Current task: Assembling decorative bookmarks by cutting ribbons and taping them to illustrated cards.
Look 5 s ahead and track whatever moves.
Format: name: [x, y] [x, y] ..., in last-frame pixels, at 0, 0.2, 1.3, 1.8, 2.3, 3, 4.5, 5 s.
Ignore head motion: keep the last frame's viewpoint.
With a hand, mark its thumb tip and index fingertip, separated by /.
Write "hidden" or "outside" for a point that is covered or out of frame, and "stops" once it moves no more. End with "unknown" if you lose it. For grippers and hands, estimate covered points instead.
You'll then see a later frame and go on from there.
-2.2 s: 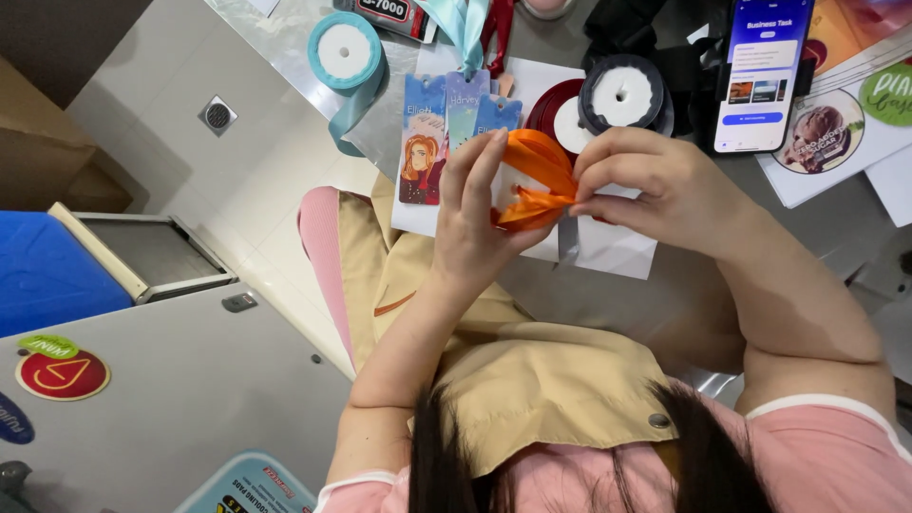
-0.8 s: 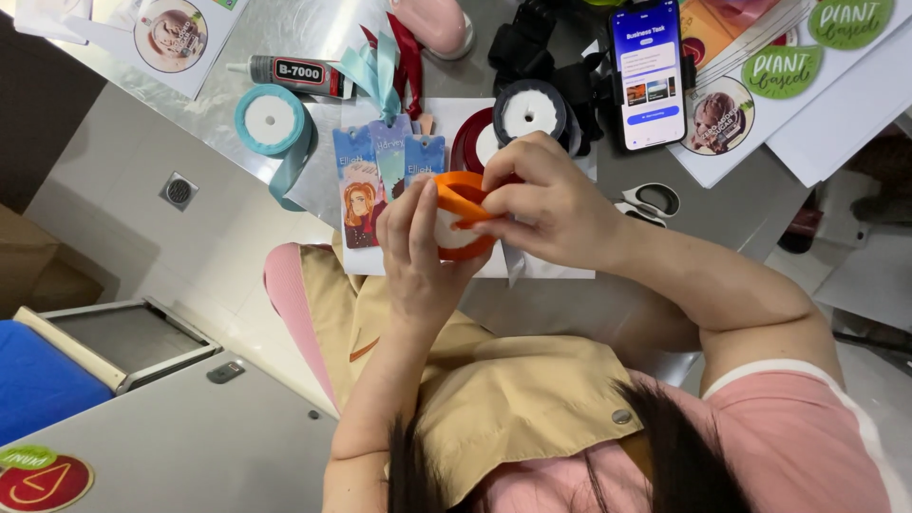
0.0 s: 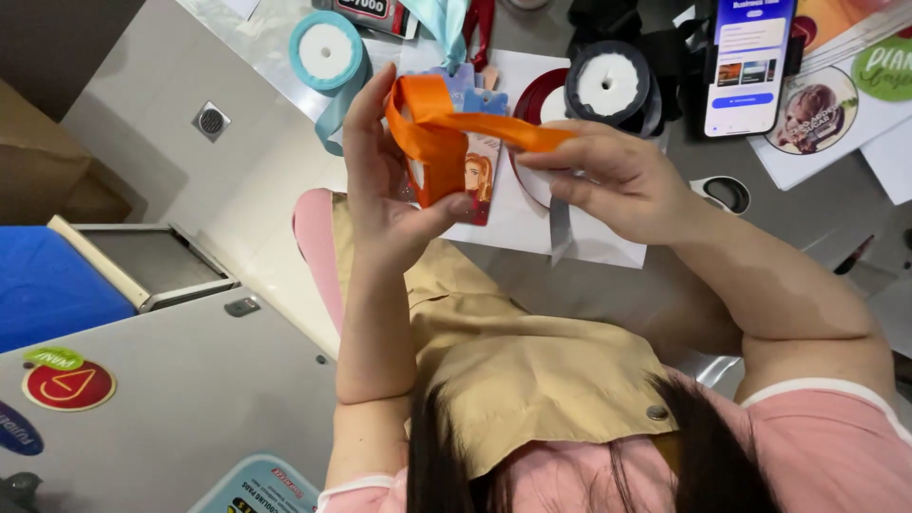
orange ribbon spool: [432, 150] [455, 166] [384, 143] [536, 220] stops
length of orange ribbon: [506, 131] [509, 173] [529, 131] [689, 59] [543, 107] [508, 148] [482, 145] [460, 165]
left hand: [471, 203]/[388, 77] [476, 218]/[419, 96] [416, 178]/[366, 91] [546, 270]/[544, 160] [504, 111]/[506, 107] [471, 144]/[498, 130] [486, 159]/[475, 133] [473, 190]/[428, 155]
right hand: [556, 186]/[531, 162] [547, 186]/[530, 155] [596, 129]/[582, 118] [751, 17]/[754, 22] [612, 118]/[584, 111] [504, 176]/[510, 160] [511, 200]/[511, 194] [506, 200]/[515, 154]

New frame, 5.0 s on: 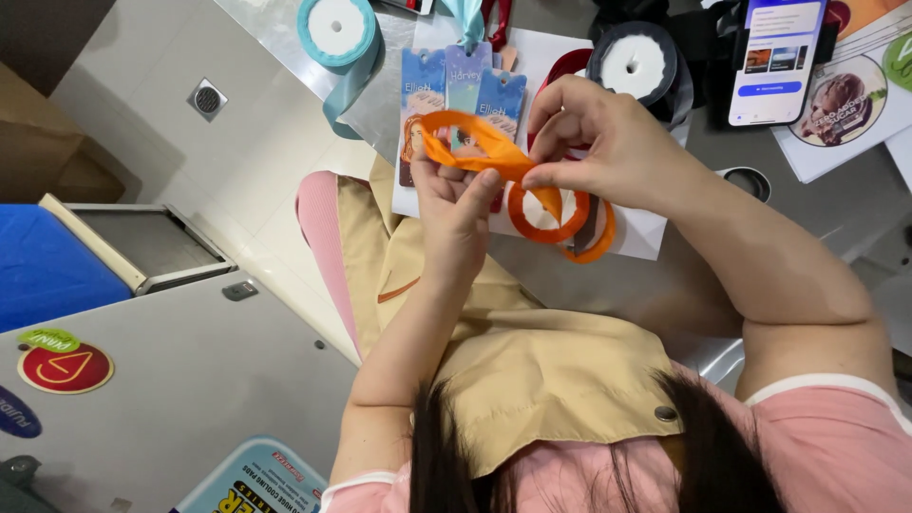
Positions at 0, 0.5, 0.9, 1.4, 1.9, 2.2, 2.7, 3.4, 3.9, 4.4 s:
length of orange ribbon: [477, 145] [474, 200] [448, 195] [423, 204] [420, 193] [411, 194] [431, 224] [436, 206] stops
white-handled scissors: [744, 182] [744, 182] [713, 192] [725, 200] [755, 269] [625, 329] [576, 272] [581, 260] stops
left hand: [489, 173]/[442, 135] [535, 202]/[535, 196] [504, 189]/[500, 176] [483, 195]/[480, 182] [482, 183]/[473, 174] [468, 171]/[452, 168] [506, 202]/[484, 193] [517, 203]/[499, 192] [513, 200]/[495, 188] [509, 200]/[491, 188]
right hand: [525, 183]/[537, 135] [546, 208]/[522, 161] [721, 212]/[753, 197] [741, 232]/[753, 202] [730, 304]/[720, 254] [653, 363]/[570, 315] [602, 337]/[546, 273] [595, 324]/[559, 268] [585, 314]/[560, 271] [579, 310]/[560, 272]

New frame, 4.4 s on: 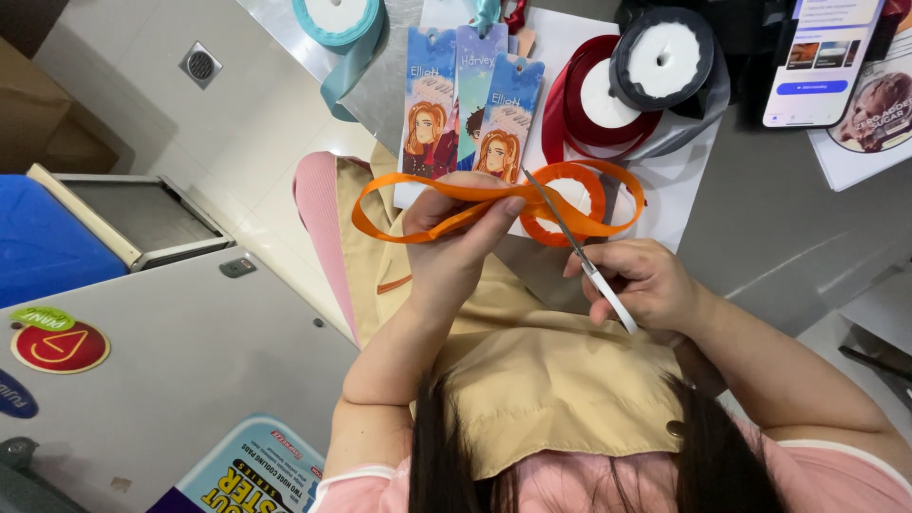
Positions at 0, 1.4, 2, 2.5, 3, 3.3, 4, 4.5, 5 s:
length of orange ribbon: [435, 205] [458, 206] [488, 210] [487, 209] [485, 209] [484, 209] [471, 214] [462, 214] [449, 208]
white-handled scissors: [589, 265] [604, 277] [605, 268] [602, 263] [597, 261] [598, 261] [609, 272] [603, 263] [595, 264]
left hand: [521, 203]/[502, 189] [534, 210]/[520, 191] [562, 218]/[551, 204] [564, 218]/[551, 202] [561, 220]/[550, 203] [561, 218]/[548, 198] [547, 212]/[533, 200] [545, 213]/[532, 202] [533, 208]/[519, 197]
right hand: [588, 319]/[570, 276] [625, 332]/[569, 285] [599, 323]/[575, 274] [589, 318]/[575, 265] [585, 317]/[578, 265] [589, 312]/[577, 269] [621, 330]/[572, 271] [605, 325]/[583, 275] [594, 321]/[583, 276]

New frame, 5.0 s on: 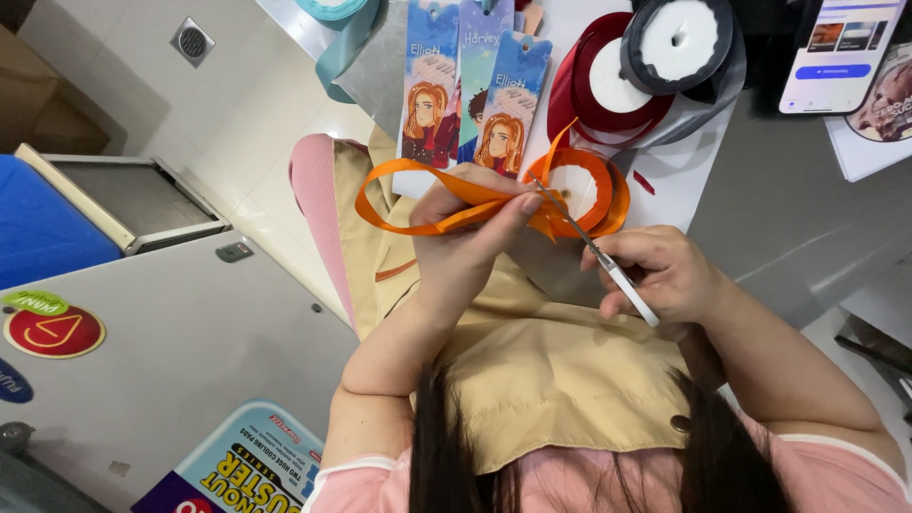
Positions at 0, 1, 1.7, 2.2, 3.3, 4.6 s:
length of orange ribbon: [450, 197] [462, 198] [488, 202] [491, 201] [473, 194] [617, 97]
white-handled scissors: [601, 256] [610, 266] [614, 265] [615, 259] [709, 206] [814, 191]
left hand: [538, 197]/[524, 186] [546, 200]/[536, 193] [572, 212]/[564, 199] [572, 215]/[563, 202] [544, 195]/[543, 192] [464, 126]/[420, 108]
right hand: [598, 314]/[586, 268] [614, 326]/[585, 275] [615, 324]/[583, 267] [608, 319]/[587, 264] [729, 250]/[715, 199] [653, 175]/[671, 155]

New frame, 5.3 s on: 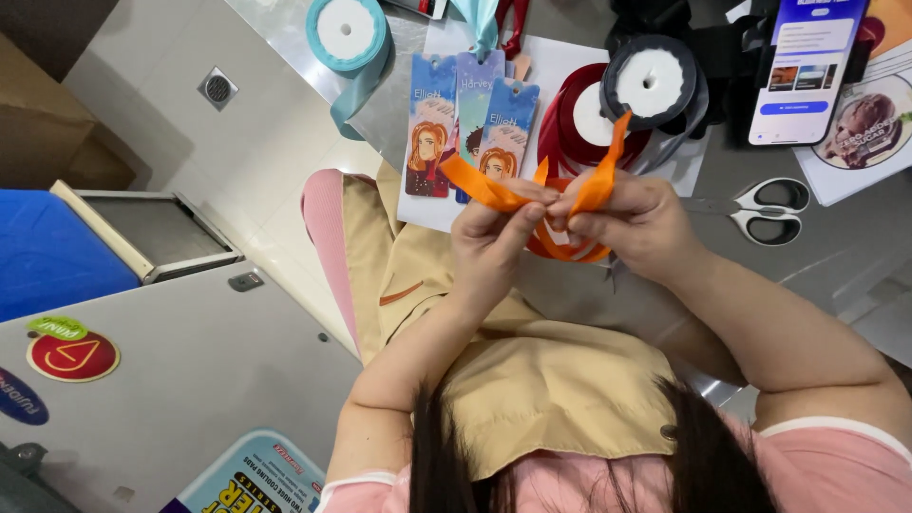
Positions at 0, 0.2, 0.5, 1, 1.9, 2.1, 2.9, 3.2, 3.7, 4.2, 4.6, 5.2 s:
length of orange ribbon: [556, 197] [562, 204] [543, 186] [534, 178] [601, 131] [598, 133] [650, 139] [650, 142] [638, 153] [607, 173] [606, 203] [587, 208]
Elliott illustrated bookmark: [506, 140] [506, 140] [506, 140] [506, 140] [506, 140] [504, 142] [583, 220] [584, 225] [575, 229] [566, 240] [567, 266] [559, 274]
left hand: [545, 207]/[552, 201] [561, 206]/[546, 201] [554, 197]/[536, 214] [546, 209]/[529, 216] [527, 150]/[482, 67] [503, 139]/[472, 62] [581, 188]/[590, 151] [585, 193]/[591, 160] [576, 184]/[585, 167] [573, 189]/[579, 179] [561, 216]/[566, 204] [556, 229]/[563, 222]
right hand: [567, 226]/[558, 209] [563, 238]/[559, 215] [545, 222]/[562, 217] [549, 220]/[562, 205] [587, 179]/[590, 165] [587, 181]/[590, 167] [604, 167]/[615, 157] [604, 162]/[611, 151] [595, 177]/[602, 165] [599, 192]/[605, 180] [587, 219]/[608, 211] [565, 229]/[569, 224]

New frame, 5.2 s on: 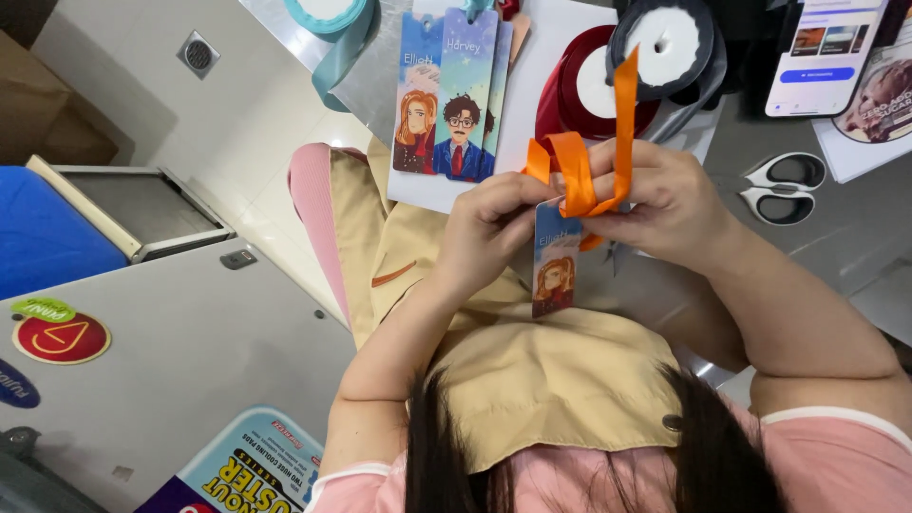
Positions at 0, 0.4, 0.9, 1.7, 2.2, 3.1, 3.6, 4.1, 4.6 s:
length of orange ribbon: [587, 185] [587, 186] [593, 184] [581, 224] [561, 210] [566, 210] [552, 232] [582, 188] [623, 109]
Elliott illustrated bookmark: [556, 256] [558, 263] [559, 278] [560, 287] [553, 287] [554, 283] [555, 293] [561, 283] [564, 240]
left hand: [554, 207]/[561, 200] [556, 204]/[556, 198] [553, 225]/[557, 210] [561, 236]/[563, 226] [555, 228]/[556, 223] [549, 233]/[551, 228] [551, 238]/[547, 230] [562, 234]/[563, 225] [557, 173]/[568, 166]
right hand: [563, 208]/[567, 203] [567, 211]/[569, 205] [566, 218]/[572, 208] [569, 235]/[571, 238] [558, 247]/[572, 237] [569, 249]/[580, 229] [571, 259]/[579, 253] [588, 238]/[573, 178] [605, 156]/[610, 138]

